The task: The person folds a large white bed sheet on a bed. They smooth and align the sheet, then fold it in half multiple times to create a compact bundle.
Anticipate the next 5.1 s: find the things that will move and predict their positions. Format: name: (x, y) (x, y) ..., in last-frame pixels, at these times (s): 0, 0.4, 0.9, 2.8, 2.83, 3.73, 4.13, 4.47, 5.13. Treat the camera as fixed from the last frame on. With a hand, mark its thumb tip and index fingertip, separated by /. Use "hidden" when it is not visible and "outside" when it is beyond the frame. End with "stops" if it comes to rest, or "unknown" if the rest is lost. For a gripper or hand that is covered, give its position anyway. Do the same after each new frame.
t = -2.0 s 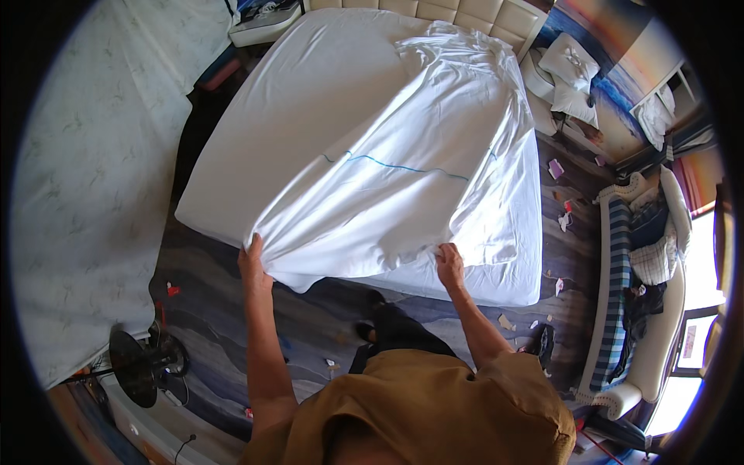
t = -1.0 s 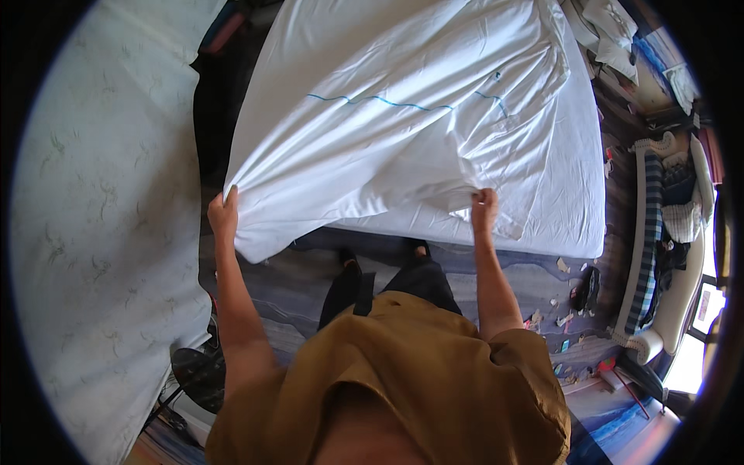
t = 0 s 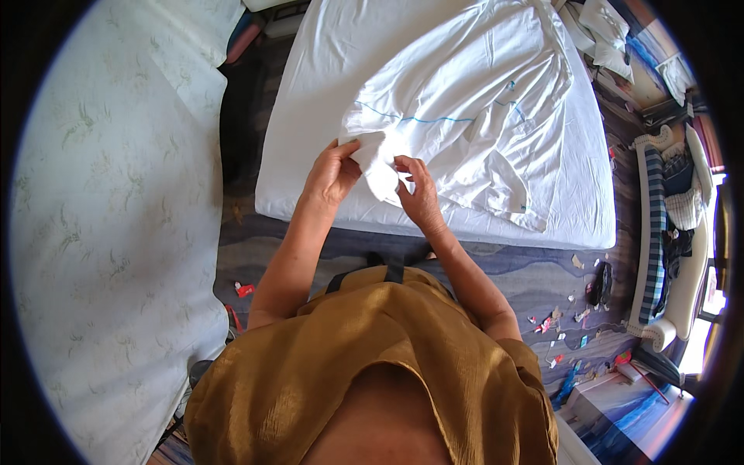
white bed sheet with blue stripe: (465, 116) (466, 119) (473, 121) (480, 105) (476, 104) (381, 119) (381, 91) (379, 79) (365, 86)
left hand: (356, 139)/(361, 128) (369, 137)/(375, 131) (353, 129)/(358, 129) (396, 273)/(405, 260) (394, 271)/(402, 258) (287, 263)/(291, 255) (268, 232)/(272, 235) (256, 136)/(265, 148) (291, 110)/(297, 113)
right hand: (396, 185)/(398, 156) (425, 173)/(417, 162) (403, 170)/(401, 166) (428, 164)/(428, 170) (424, 160)/(423, 166) (326, 119)/(326, 124) (276, 139)/(282, 141) (265, 139)/(271, 142) (229, 152)/(234, 154)

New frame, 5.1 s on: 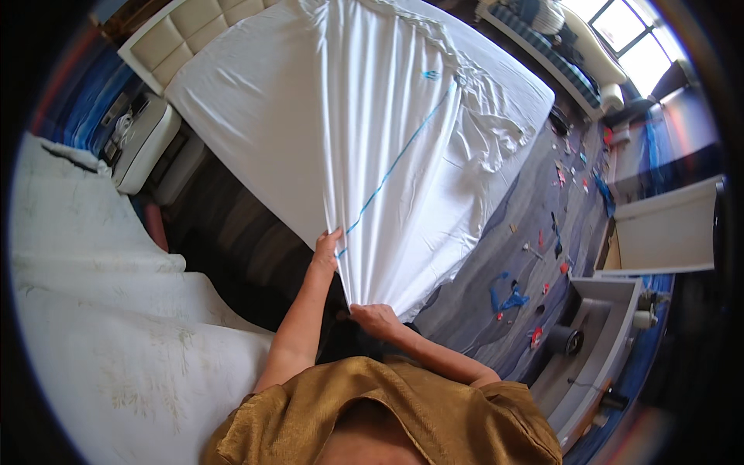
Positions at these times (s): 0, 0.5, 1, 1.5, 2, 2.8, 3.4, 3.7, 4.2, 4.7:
white bed sheet with blue stripe: (407, 145) (393, 157) (398, 160) (395, 150) (358, 135) (341, 120) (356, 147) (381, 152) (396, 156) (397, 145)
left hand: (340, 228)/(343, 226) (291, 237)/(297, 237) (308, 236)/(319, 236) (304, 198)/(313, 197) (271, 216)/(267, 222) (253, 214)/(252, 218) (224, 181)/(223, 187) (338, 202)/(337, 203) (374, 216)/(373, 218) (315, 234)/(312, 225)
right hand: (354, 316)/(359, 313) (347, 311)/(350, 305) (373, 325)/(372, 317) (372, 340)/(370, 333) (366, 291)/(368, 283) (252, 177)/(249, 171) (373, 258)/(385, 255) (398, 278)/(413, 278) (412, 285)/(413, 290) (403, 282)/(407, 287)

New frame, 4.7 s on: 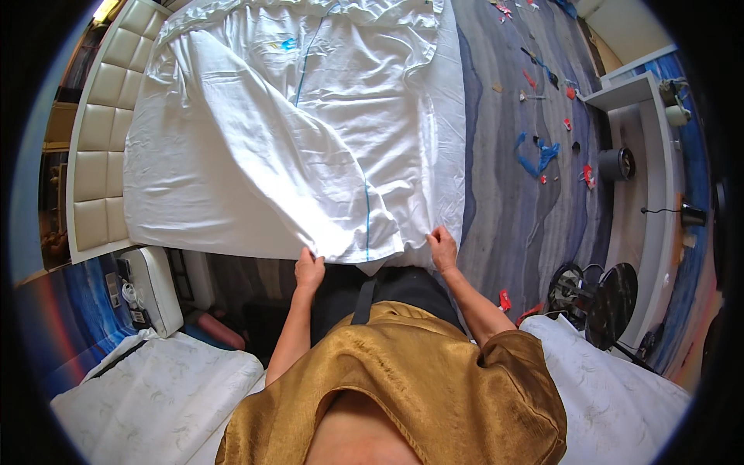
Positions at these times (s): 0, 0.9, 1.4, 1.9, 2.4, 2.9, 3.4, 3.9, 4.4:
white bed sheet with blue stripe: (320, 122) (282, 121) (291, 134) (302, 126) (313, 124) (312, 128) (302, 130) stops
left hand: (321, 257)/(313, 252) (357, 226)/(358, 232) (369, 235)/(369, 238) (294, 205)/(302, 199) (313, 238)/(308, 226) (271, 199)/(287, 184) (340, 231)/(359, 221) (352, 256)/(374, 248) (286, 229)/(290, 230)
right hand: (427, 235)/(434, 236) (356, 238)/(356, 239) (374, 226)/(369, 230) (434, 189)/(425, 183) (479, 175)/(470, 170) (438, 208)/(438, 213) (375, 180)/(364, 187) (364, 199)/(355, 195) (421, 179)/(416, 177)

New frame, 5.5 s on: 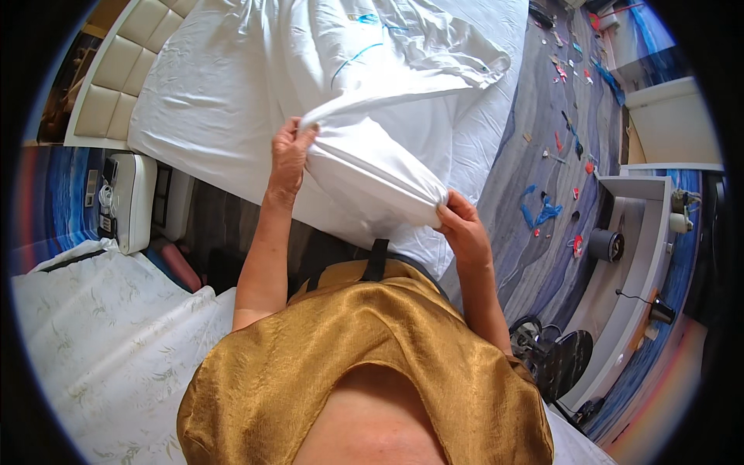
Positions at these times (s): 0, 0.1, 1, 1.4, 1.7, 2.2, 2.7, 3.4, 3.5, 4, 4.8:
white bed sheet with blue stripe: (378, 99) (376, 99) (358, 105) (356, 106) (352, 105) (360, 107) (364, 107) (378, 97) (374, 96) (372, 96) (360, 103)
left hand: (326, 129)/(325, 130) (305, 125)/(304, 126) (296, 193)/(300, 183) (268, 188)/(288, 177) (238, 189)/(255, 176) (261, 212)/(269, 208) (333, 186)/(315, 165) (342, 127)/(348, 127) (346, 132)/(353, 131) (372, 224)/(377, 229) (353, 205)/(341, 165)
right hand: (441, 205)/(432, 201) (434, 202)/(425, 199) (323, 182)/(322, 171) (350, 195)/(346, 172) (362, 179)/(360, 176) (407, 217)/(406, 218) (421, 255)/(424, 256) (440, 271)/(441, 274) (440, 258)/(443, 259) (432, 148)/(409, 143) (364, 165)/(358, 165)

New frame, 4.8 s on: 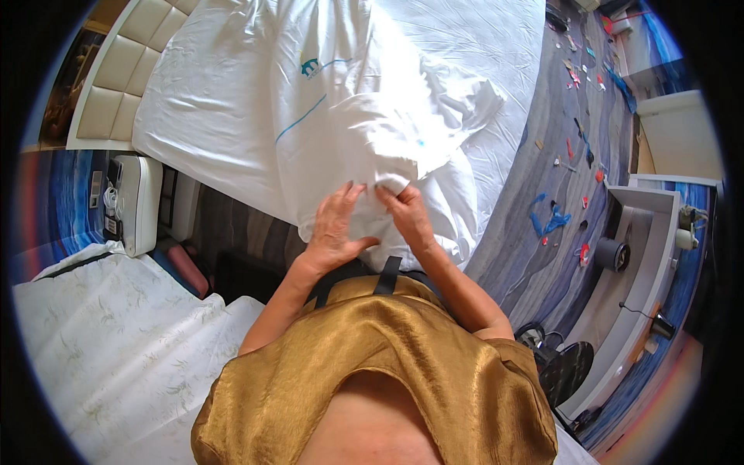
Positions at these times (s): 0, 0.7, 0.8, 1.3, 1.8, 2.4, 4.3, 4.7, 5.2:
white bed sheet with blue stripe: (378, 122) (376, 126) (374, 125) (364, 126) (342, 140) (321, 145) (349, 152) (346, 156) (341, 152)
left hand: (369, 230)/(357, 190) (375, 218)/(370, 186) (367, 212)/(365, 185) (354, 238)/(361, 223) (298, 242)/(292, 226) (163, 243)/(162, 236) (339, 213)/(340, 207) (310, 196)/(311, 188) (307, 187)/(315, 178)
right hand: (380, 190)/(374, 188) (364, 217)/(365, 215) (361, 220)/(366, 220) (368, 183)/(377, 152) (372, 191)/(376, 165) (412, 162)/(404, 152) (418, 183)/(420, 181) (397, 160)/(398, 154) (347, 192)/(342, 147)

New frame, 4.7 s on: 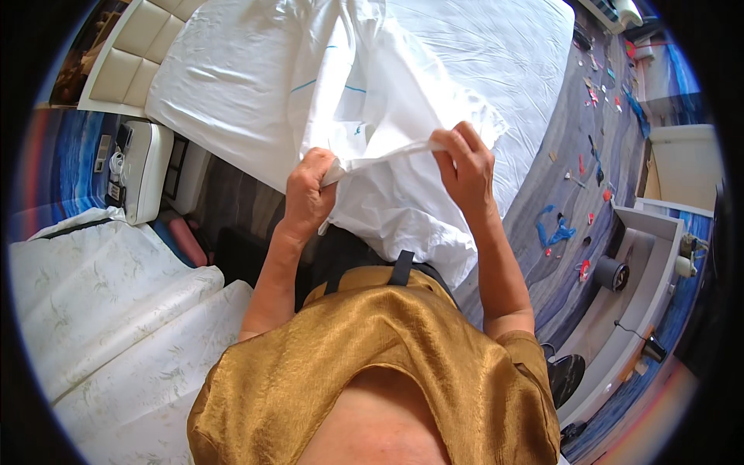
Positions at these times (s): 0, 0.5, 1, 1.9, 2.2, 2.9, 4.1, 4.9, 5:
left hand: (339, 171)/(342, 163) (339, 161)/(348, 152) (353, 177)/(357, 160) (356, 206)/(362, 193) (356, 199)/(359, 193) (337, 146)/(340, 145) (345, 160)/(352, 150) (361, 174)/(359, 149) (362, 179)/(365, 154)
right hand: (435, 144)/(439, 138) (380, 170)/(385, 123) (426, 177)/(418, 157) (420, 223)/(408, 206) (418, 220)/(414, 208) (395, 159)/(397, 141) (390, 131)/(396, 110) (402, 159)/(405, 159) (402, 157)/(404, 157)

